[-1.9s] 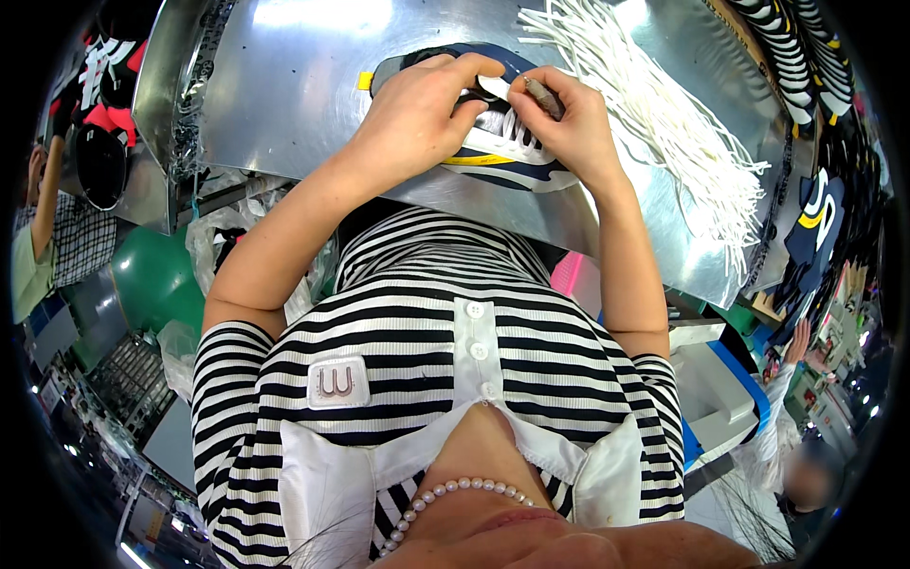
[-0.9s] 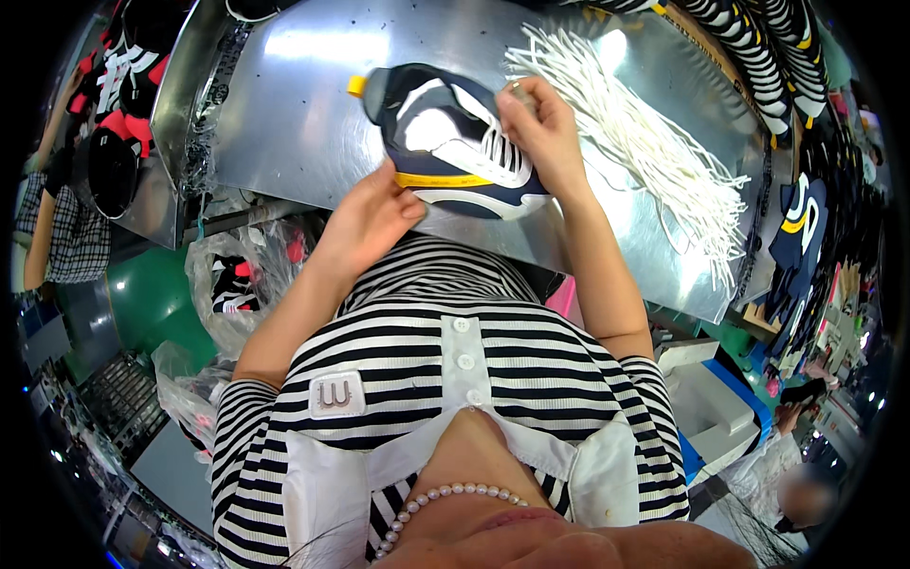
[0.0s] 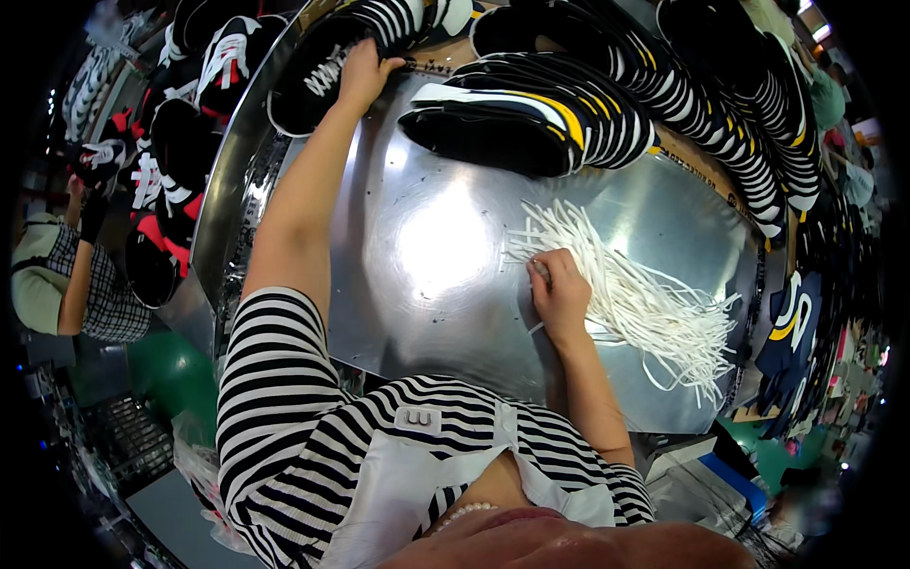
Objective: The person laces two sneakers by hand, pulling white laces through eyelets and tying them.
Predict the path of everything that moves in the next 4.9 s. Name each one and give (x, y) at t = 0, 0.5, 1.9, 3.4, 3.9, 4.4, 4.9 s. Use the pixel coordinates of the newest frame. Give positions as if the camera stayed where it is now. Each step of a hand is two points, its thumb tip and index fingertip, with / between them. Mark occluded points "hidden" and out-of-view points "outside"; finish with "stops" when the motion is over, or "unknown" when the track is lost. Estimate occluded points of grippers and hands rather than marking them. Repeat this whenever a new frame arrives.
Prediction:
navy sneaker upper with white and yellow trim: (486, 132) (490, 127) (420, 313) (441, 299) (437, 310) (449, 288) (454, 290)
white shoelace: hidden (536, 280) (483, 353) (467, 350) (477, 370) (460, 350) (473, 337)
small lacing awl with wrapped handle: (540, 269) (545, 263) (506, 323) hidden (505, 358) (594, 346) (576, 283)
left hand: (405, 63)/(375, 48) (412, 138)/(405, 124) (458, 299)/(460, 310) (471, 329)/(473, 315) (468, 349)/(478, 337) (461, 314)/(471, 313) (452, 335)/(457, 309)
right hand: (533, 269)/(537, 263) (531, 258)/(538, 251) (489, 318)/(487, 313) (493, 338)/(500, 324) (506, 356)/(511, 341) (563, 346)/(576, 325) (553, 279)/(555, 275)

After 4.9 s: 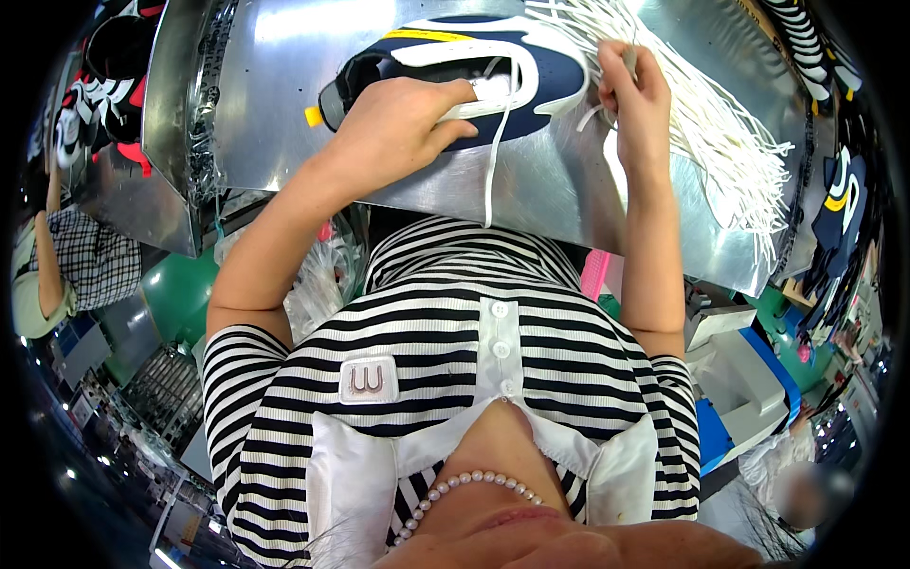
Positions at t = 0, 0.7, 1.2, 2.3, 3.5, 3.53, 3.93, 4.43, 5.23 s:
navy sneaker upper with white and yellow trim: (466, 83) (455, 66) (477, 106) (475, 101) (446, 87) (445, 88) (462, 93) (466, 90) (489, 75)
white shoelace: (500, 131) (548, 148) (530, 98) (514, 83) (480, 177) (480, 178) (488, 163) (313, 53) (526, 108)
small lacing awl with wrapped handle: (628, 63) (603, 248) (565, 67) (523, 129) (590, 105) (588, 105) (592, 108) (626, 117) (582, 102)
left hand: (472, 129)/(473, 96) (436, 92)/(437, 47) (500, 121)/(487, 103) (491, 115)/(484, 99) (489, 116)/(484, 122) (488, 115)/(484, 121) (483, 93)/(485, 85) (156, 95)/(155, 93) (526, 68)/(532, 46)
right hand: (599, 55)/(599, 55) (571, 242)/(568, 237) (523, 72)/(521, 62) (521, 134)/(534, 130) (541, 105)/(574, 84) (540, 105)/(573, 86) (548, 106)/(570, 82) (585, 102)/(608, 89) (531, 98)/(529, 84)

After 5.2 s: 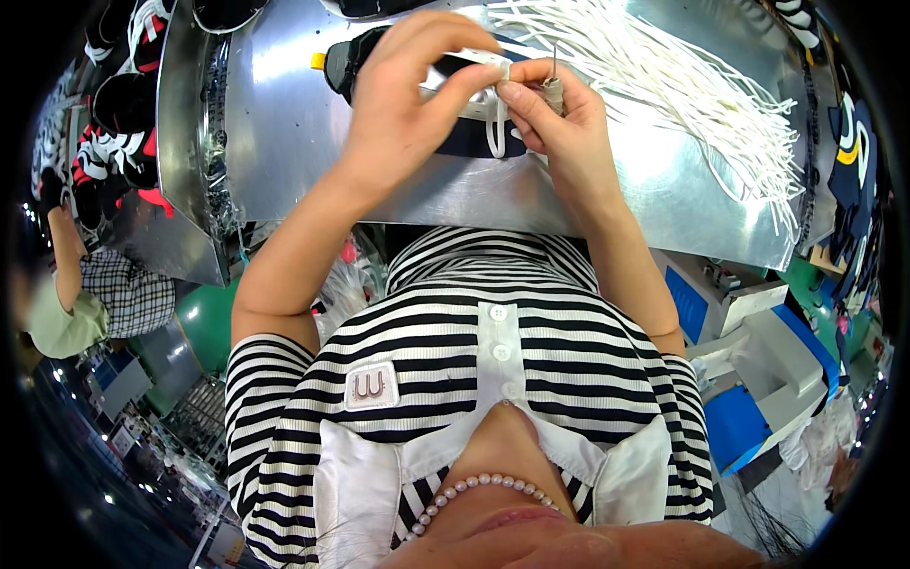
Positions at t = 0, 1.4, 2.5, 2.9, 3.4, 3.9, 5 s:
navy sneaker upper with white and yellow trim: (455, 85) (450, 105) (447, 116) (451, 119) (456, 111) (458, 112) (465, 139)
white shoelace: (496, 111) (486, 133) (464, 101) (490, 116) (497, 114) (489, 110) (513, 142)
small lacing awl with wrapped handle: (553, 94) hidden hidden (511, 138) (502, 157) (486, 152) (687, 35)
left hand: (486, 72)/(486, 50) (470, 107)/(473, 108) (302, 145)/(291, 121) (460, 139)/(447, 117) (470, 147)/(451, 129) (469, 152)/(460, 137) (464, 183)/(461, 157)
right hand: (501, 100)/(498, 87) (490, 102)/(495, 91) (513, 50)/(515, 37) (508, 143)/(512, 122) (501, 155)/(505, 142) (487, 149)/(503, 134) (564, 54)/(557, 40)

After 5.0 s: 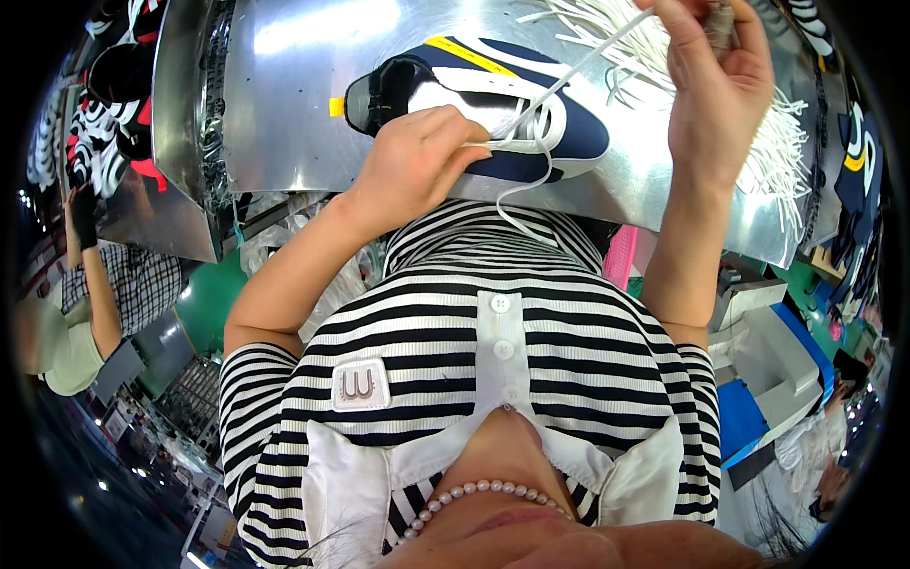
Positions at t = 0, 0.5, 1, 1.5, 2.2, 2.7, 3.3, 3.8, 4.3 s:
navy sneaker upper with white and yellow trim: (481, 111) (456, 111) (461, 115) (460, 102) (483, 81) (475, 72) (468, 73) (472, 71) (474, 79)
white shoelace: (536, 114) (508, 127) (509, 138) (494, 122) (526, 90) (520, 91) (518, 62) (521, 74) (531, 75)
small lacing awl with wrapped handle: (719, 26) (523, 73) (536, 109) (554, 91) (576, 71) (546, 157) (562, 73) (560, 112) (532, 118)
left hand: (477, 157)/(476, 130) (479, 97)/(454, 70) (472, 104)/(458, 67) (469, 102)/(463, 60) (452, 74)/(458, 40) (487, 97)/(485, 72) (495, 93)/(488, 70) (503, 95)/(484, 72) (506, 109)/(488, 86)
right hand: (595, 30)/(589, 15) (493, 77)/(495, 60) (506, 106)/(516, 93) (488, 93)/(501, 69) (553, 68)/(567, 64) (510, 169)/(509, 164) (527, 65)/(531, 55) (543, 118)/(555, 94) (528, 109)/(547, 100)

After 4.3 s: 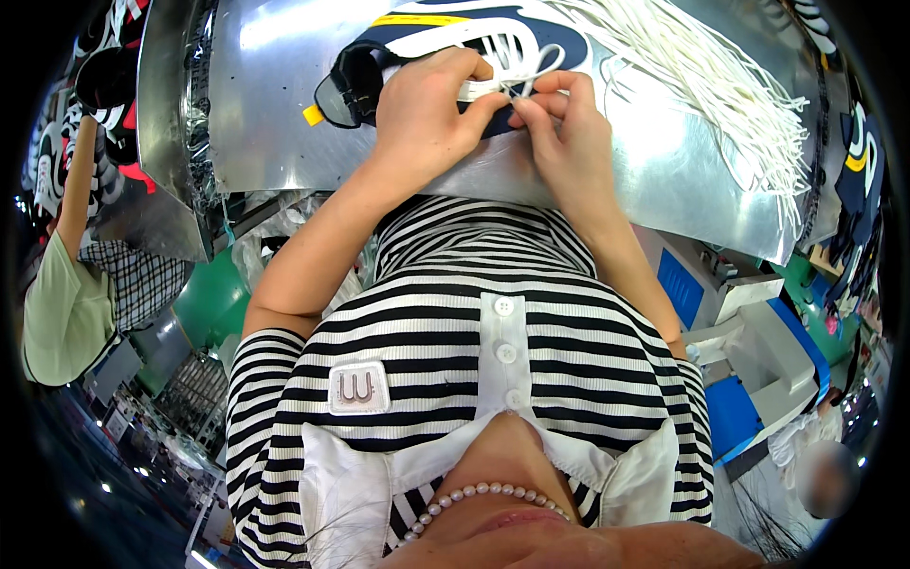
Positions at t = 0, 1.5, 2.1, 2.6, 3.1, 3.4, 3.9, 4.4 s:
navy sneaker upper with white and yellow trim: (462, 68) (452, 91) (436, 88) (428, 87) (431, 87) (431, 88) (427, 84) (432, 75)
white shoelace: (522, 64) (528, 87) (475, 88) (487, 81) (489, 79) (486, 81) (463, 87) (472, 70)
small lacing awl with wrapped handle: (523, 108) hidden (527, 59) (521, 49) (541, 75) (534, 73) (525, 59) (517, 46)
left hand: (496, 99)/(477, 75) (470, 132)/(469, 119) (444, 54)/(433, 31) (470, 72)/(436, 36) (464, 75)/(436, 33) (463, 76)/(432, 29) (442, 76)/(434, 37) (454, 59)/(424, 11)

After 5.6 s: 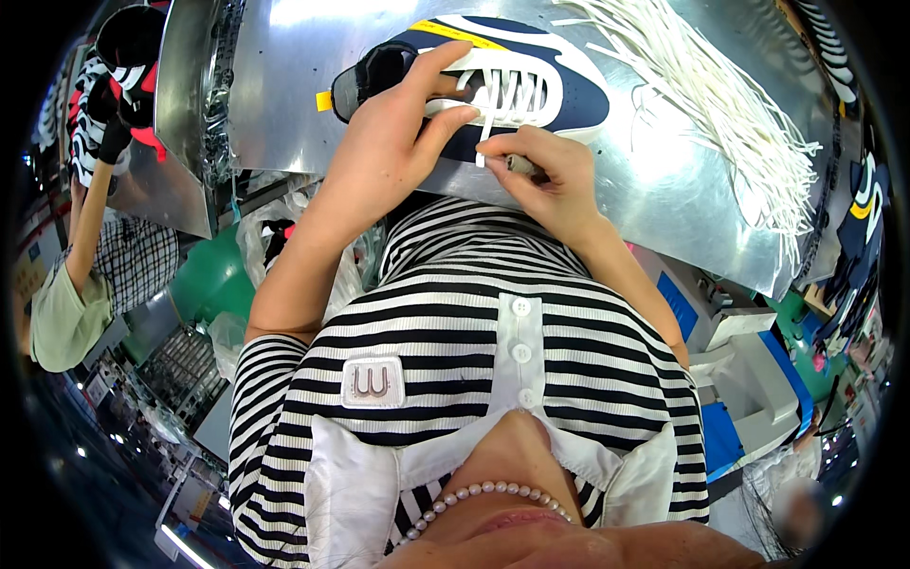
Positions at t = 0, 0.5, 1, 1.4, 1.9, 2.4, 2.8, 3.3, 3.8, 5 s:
navy sneaker upper with white and yellow trim: (476, 85) (475, 94) (476, 92) (475, 89) (475, 87) (485, 101) (473, 110) (482, 106) (550, 139) (543, 134)
white shoelace: (498, 102) (507, 104) (499, 88) (511, 87) (513, 85) (520, 106) (513, 111) (518, 116) (547, 198) (559, 174)
small lacing awl with wrapped handle: (523, 166) (565, 159) (544, 114) (522, 146) (525, 143) (564, 164) (578, 77) (648, 107) hidden hidden
left hand: (462, 107)/(462, 49) (457, 107)/(460, 65) (480, 132)/(470, 105) (488, 125)/(470, 97) (490, 130)/(479, 101) (485, 151)/(490, 122) (458, 170)/(444, 139) (462, 133)/(464, 116) (487, 167)/(487, 145) (544, 151)/(532, 137)
right hand: (489, 167)/(483, 151) (520, 152)/(519, 142) (502, 104)/(506, 105) (511, 146)/(525, 137) (517, 144)/(530, 145) (545, 168)/(559, 152) (555, 72)/(568, 58) (629, 98)/(628, 90) (599, 163)/(570, 145) (617, 140)/(584, 125)

